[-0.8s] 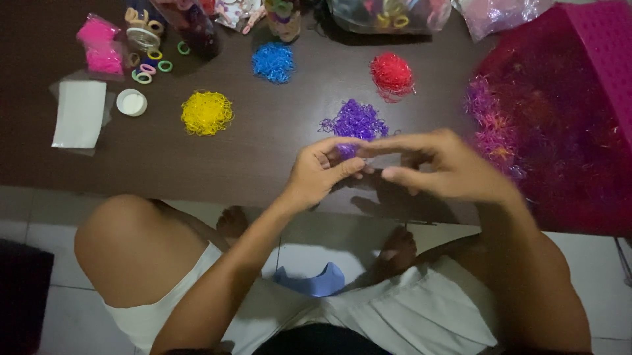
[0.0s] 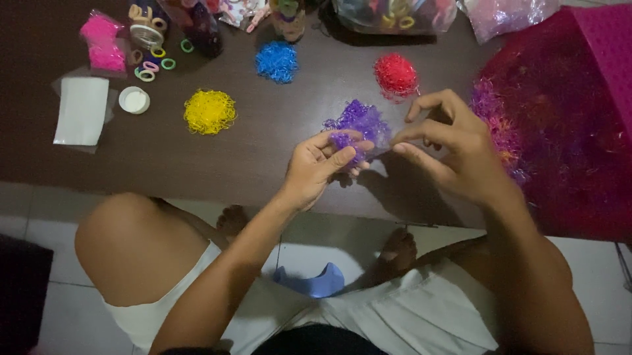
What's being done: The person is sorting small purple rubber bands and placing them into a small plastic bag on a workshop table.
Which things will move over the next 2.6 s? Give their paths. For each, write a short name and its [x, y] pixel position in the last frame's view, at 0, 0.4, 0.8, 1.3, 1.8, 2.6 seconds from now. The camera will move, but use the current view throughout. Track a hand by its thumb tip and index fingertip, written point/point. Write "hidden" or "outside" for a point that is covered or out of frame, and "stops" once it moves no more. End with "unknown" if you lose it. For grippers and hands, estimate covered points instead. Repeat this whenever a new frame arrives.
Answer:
small clear plastic bag of purple rubber bands: [357, 150] [363, 149] [367, 153] [367, 155] [370, 154] [354, 162]
left hand: [355, 151]/[360, 137] [359, 154]/[366, 142] [362, 161]/[369, 145] [358, 155]/[368, 145] [350, 147]/[355, 152] [361, 155]/[364, 143]
right hand: [396, 152]/[395, 140] [402, 153]/[409, 136] [400, 173]/[391, 156] [400, 181]/[380, 169] [405, 185]/[384, 170] [368, 199]/[354, 170]

